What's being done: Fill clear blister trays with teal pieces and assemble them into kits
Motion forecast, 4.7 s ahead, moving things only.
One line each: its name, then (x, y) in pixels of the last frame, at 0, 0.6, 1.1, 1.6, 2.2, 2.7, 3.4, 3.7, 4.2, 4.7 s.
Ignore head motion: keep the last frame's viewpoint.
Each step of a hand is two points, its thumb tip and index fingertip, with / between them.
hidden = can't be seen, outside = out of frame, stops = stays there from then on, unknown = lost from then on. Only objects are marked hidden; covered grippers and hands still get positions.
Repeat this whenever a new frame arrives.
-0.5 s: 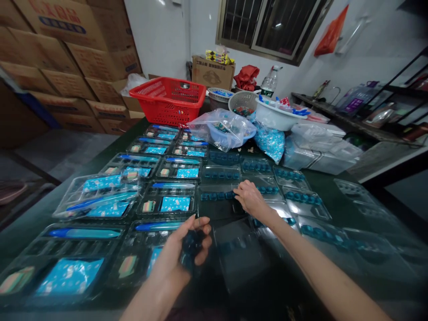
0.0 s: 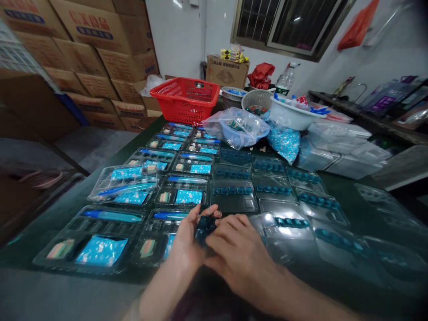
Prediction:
handful of teal pieces: (204, 229) (197, 223) (204, 233) (206, 235) (211, 238) (216, 241) (202, 260) (227, 282) (230, 281) (219, 276)
clear blister tray with teal pieces: (253, 243) (253, 243) (253, 243) (253, 243) (253, 243) (253, 243) (253, 243) (256, 245) (254, 245) (259, 233)
small teal piece: hidden hidden (228, 233) (229, 235) (229, 235) (240, 246) (260, 244) (253, 240) (249, 239) (254, 227)
left hand: (204, 206)/(215, 207) (201, 201)/(207, 202) (224, 226)/(221, 231) (228, 231)/(223, 232) (229, 235)/(232, 231) (236, 242)/(233, 243) (224, 257)/(225, 251) (241, 286)/(249, 271) (248, 282)/(252, 278) (222, 233)/(245, 247)
right hand: (210, 251)/(212, 246) (223, 238)/(222, 229) (229, 237)/(228, 234) (230, 237)/(231, 242) (234, 240)/(230, 246) (243, 255)/(236, 244) (265, 248)/(257, 238) (255, 242)/(247, 234) (250, 239)/(243, 233) (251, 253)/(241, 240)

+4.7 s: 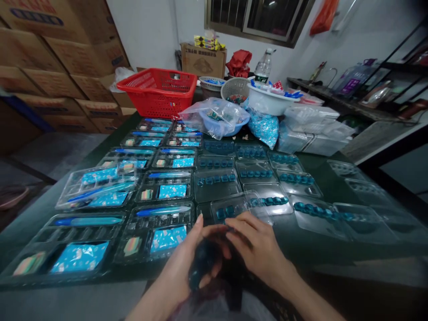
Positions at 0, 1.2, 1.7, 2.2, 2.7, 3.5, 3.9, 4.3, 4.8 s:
handful of teal pieces: (203, 259) (212, 254) (206, 270) (212, 270) (202, 262) (200, 238) (206, 227) (207, 248) (210, 251)
small teal piece: hidden (219, 227) (225, 234) (233, 243) (240, 203) (233, 202) stops
small teal piece: hidden hidden hidden hidden hidden hidden (212, 228) (224, 221) (223, 222)
left hand: (203, 220)/(227, 230) (217, 223)/(222, 221) (221, 236)/(220, 249) (228, 232)/(227, 253) (216, 226)/(224, 234) (204, 207)/(213, 208) (203, 202)/(212, 203) (216, 221)/(217, 219) (222, 225)/(222, 227)
right hand: (231, 234)/(222, 224) (224, 233)/(223, 237) (227, 233)/(230, 237) (242, 254)/(233, 246) (245, 202)/(239, 199) (226, 237)/(219, 231) (215, 241)/(213, 244) (230, 221)/(230, 226) (227, 232)/(226, 222)

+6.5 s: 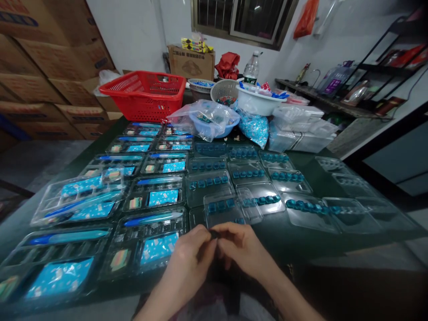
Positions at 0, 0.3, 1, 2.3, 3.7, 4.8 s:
handful of teal pieces: hidden hidden (197, 243) (197, 254) (202, 235) (208, 258)
small teal piece: (215, 235) (217, 236) (214, 240) (237, 201) stops
small teal piece: hidden hidden hidden hidden (210, 227) (220, 228)
left hand: (214, 241)/(211, 255) (216, 242)/(215, 257) (211, 239)/(216, 237) (209, 227)/(213, 225) (203, 215)/(211, 214) (215, 229)/(218, 237)
right hand: (218, 242)/(210, 231) (221, 241)/(209, 234) (223, 247)/(216, 234) (244, 200)/(236, 196) (219, 234)/(211, 232) (226, 233)/(224, 227)

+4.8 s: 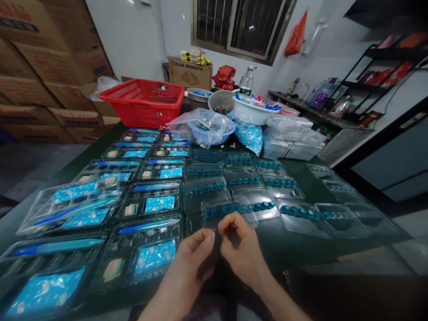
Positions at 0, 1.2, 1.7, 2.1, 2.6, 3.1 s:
handful of teal pieces: (206, 264) (206, 258) (196, 243) (172, 241) (157, 249) (148, 250)
clear blister tray with teal pieces: (221, 217) (221, 217) (221, 217) (223, 218) (225, 215) (213, 210)
small teal piece: (218, 234) (247, 203) (242, 206) (241, 207) hidden hidden
left hand: (213, 235)/(216, 243) (215, 230)/(224, 238) (200, 224)/(206, 220) (175, 218)/(188, 214) (169, 227)/(175, 223) (159, 231)/(165, 224)
right hand: (223, 239)/(222, 232) (251, 204)/(249, 200) (246, 206)/(241, 204) (240, 232)/(234, 226) (243, 232)/(236, 235) (228, 222)/(222, 225)

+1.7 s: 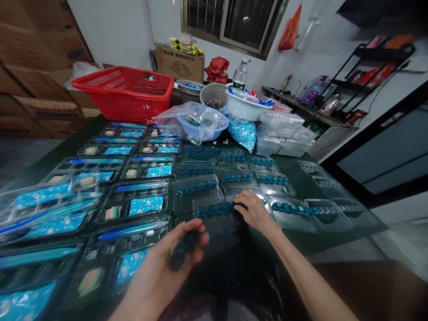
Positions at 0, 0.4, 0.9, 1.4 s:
handful of teal pieces: (184, 250) (157, 248) (140, 258) (129, 261)
clear blister tray with teal pieces: (216, 218) (214, 221) (216, 217) (203, 212)
left hand: (189, 228)/(196, 223) (161, 223)/(176, 217) (154, 233)/(162, 228) (142, 238)/(150, 230)
right hand: (238, 205)/(233, 203) (232, 233)/(226, 227) (235, 233)/(228, 236) (219, 223)/(214, 226)

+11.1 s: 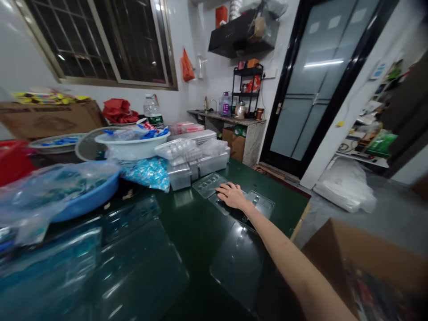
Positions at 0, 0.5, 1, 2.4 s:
empty clear blister tray: (239, 264) (239, 264) (233, 285) outside
right hand: (220, 195)/(217, 190) (209, 198)/(210, 186) outside unknown

